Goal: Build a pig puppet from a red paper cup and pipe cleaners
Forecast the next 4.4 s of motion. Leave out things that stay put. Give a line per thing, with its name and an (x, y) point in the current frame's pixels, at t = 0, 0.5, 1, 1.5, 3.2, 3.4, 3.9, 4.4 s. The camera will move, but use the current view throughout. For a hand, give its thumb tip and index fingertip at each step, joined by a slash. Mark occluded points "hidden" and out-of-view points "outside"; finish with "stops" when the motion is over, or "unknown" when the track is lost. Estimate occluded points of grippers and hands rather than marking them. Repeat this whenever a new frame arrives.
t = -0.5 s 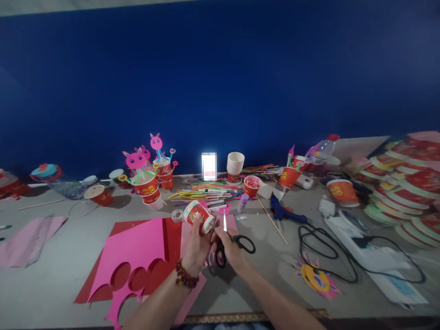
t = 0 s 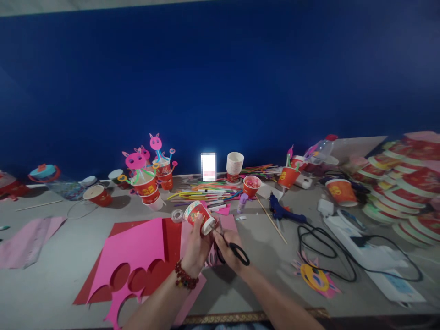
red paper cup: (200, 217) (203, 217) (205, 217) (222, 232) (200, 251) (189, 223) (197, 233) (191, 227)
black-handled scissors: (228, 246) (234, 246) (255, 246) (260, 242) (264, 243) stops
right hand: (213, 230)/(215, 246) (216, 233)/(225, 248) (241, 233)/(246, 244) (272, 241)/(266, 236) unknown

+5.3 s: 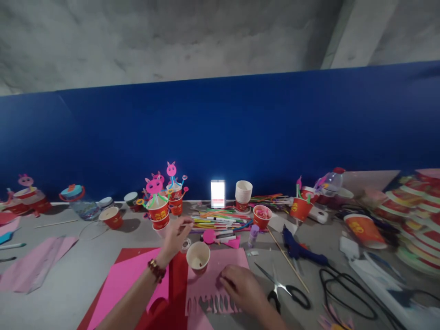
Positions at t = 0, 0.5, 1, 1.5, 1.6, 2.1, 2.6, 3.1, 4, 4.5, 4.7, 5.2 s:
bunch of orange straws: hidden hidden (211, 204) (232, 270) (233, 272) (237, 280) (236, 281) (240, 272) (233, 278) (230, 283) (227, 281) (231, 285)
left hand: (192, 222)/(194, 222) (218, 212)/(217, 207) (215, 205)/(211, 210) (235, 271)/(228, 277) (236, 272)/(231, 281) (240, 275)/(234, 286) (239, 275)/(234, 286) (241, 287)/(240, 304) (227, 270)/(235, 278) (229, 268)/(233, 280) (225, 264)/(229, 275) (225, 260)/(234, 272)
right hand: (222, 276)/(221, 283) (224, 280)/(222, 283) (227, 267)/(226, 274) (236, 261)/(235, 267) (235, 263)/(237, 273) (236, 268)/(240, 276) (236, 271)/(238, 275) (237, 271)/(240, 276) (297, 257)/(289, 255) (239, 293)/(251, 320) (236, 300)/(245, 327) (246, 289)/(239, 283)

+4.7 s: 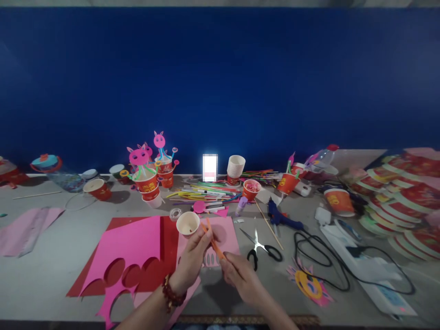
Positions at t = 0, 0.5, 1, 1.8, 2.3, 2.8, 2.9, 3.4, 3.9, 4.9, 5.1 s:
bunch of orange straws: (214, 245) (218, 248) (217, 239) (214, 241) (213, 245) (211, 248) (210, 248) (210, 246) (208, 246) (214, 270) (206, 245)
left hand: (213, 232)/(216, 240) (213, 228)/(221, 238) (210, 227)/(221, 235) (214, 238)/(214, 244) (214, 242)/(212, 251) (214, 240)/(210, 248) (212, 239)/(210, 245) (216, 244)/(214, 247) (214, 246)/(211, 248) (209, 242)/(212, 232) (205, 231)/(206, 227)
right hand: (221, 259)/(228, 278) (231, 251)/(225, 246) (218, 246)/(220, 263) (216, 249)/(218, 264) (215, 252)/(216, 270) (214, 256)/(217, 275) (213, 257)/(216, 276) (214, 254)/(217, 275) (213, 254)/(216, 275) (210, 252)/(202, 267) (205, 248)/(203, 264)

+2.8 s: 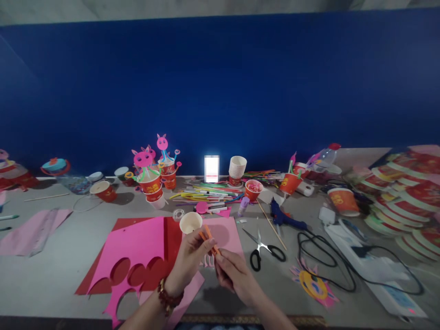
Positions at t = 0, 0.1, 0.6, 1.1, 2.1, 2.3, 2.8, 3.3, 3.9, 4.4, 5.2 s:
bunch of orange straws: (213, 247) (212, 246) (213, 244) (211, 244) (216, 267) (208, 244) (215, 235) (213, 230) (214, 227) (214, 226) (222, 219)
left hand: (216, 238)/(212, 246) (215, 237)/(213, 243) (218, 242)/(216, 245) (216, 243)/(214, 246) (212, 241)/(215, 231) (208, 229)/(208, 226) (209, 219)/(210, 221) (201, 185)/(200, 180) (197, 188)/(197, 183) unknown
right hand: (216, 254)/(220, 272) (216, 254)/(219, 273) (216, 252)/(220, 273) (215, 252)/(219, 273) (212, 250)/(205, 265) (208, 246)/(206, 262) (218, 237)/(220, 257) (215, 234)/(214, 247) (216, 231)/(216, 242) (217, 228)/(216, 240) (224, 223)/(218, 230)

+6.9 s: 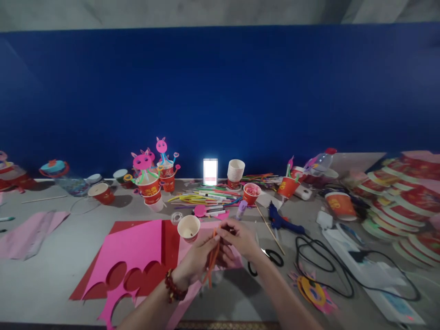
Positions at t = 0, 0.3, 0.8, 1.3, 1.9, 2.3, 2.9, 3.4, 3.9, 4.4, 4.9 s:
bunch of orange straws: (213, 257) (213, 258) (217, 259) (216, 260) (215, 259) (215, 260) (217, 261) (218, 259) (219, 260) (218, 259) (223, 275)
left hand: (223, 235)/(228, 244) (222, 234)/(229, 243) (223, 234)/(232, 240) (222, 235)/(229, 243) (222, 235)/(227, 244) (221, 235)/(226, 246) (223, 237)/(229, 247) (225, 238)/(229, 248) (223, 237)/(225, 248) (223, 239)/(225, 249) (233, 260)/(235, 275)
right hand: (217, 229)/(218, 234) (217, 229)/(217, 234) (220, 230)/(217, 234) (218, 233)/(214, 233) (219, 230)/(213, 230) (219, 231)/(215, 236) (217, 231)/(216, 236) (217, 230)/(217, 236) (217, 231)/(217, 236) (219, 227)/(218, 233) (228, 227)/(226, 234)

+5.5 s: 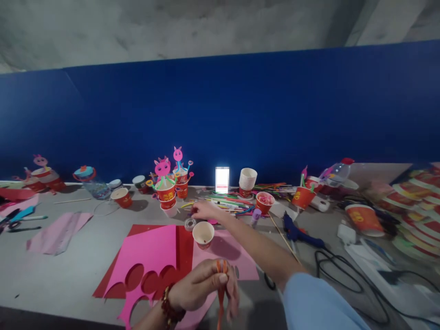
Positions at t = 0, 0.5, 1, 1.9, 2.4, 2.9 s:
bunch of orange straws: (221, 291) (210, 278) (218, 268) (227, 271) stops
roll of clear tape: (190, 224) (187, 203) (233, 236) (228, 246) (242, 243) (236, 243)
left hand: (226, 274)/(229, 292) (213, 267)/(218, 284) (225, 253)/(235, 262) (230, 258)/(234, 270) (231, 265)/(240, 272) (231, 264)/(243, 268)
right hand: (190, 214)/(192, 212) (190, 201)/(189, 198) (244, 227)/(239, 228) (234, 265)/(227, 256) (244, 253)/(242, 250) (241, 254)/(237, 250)

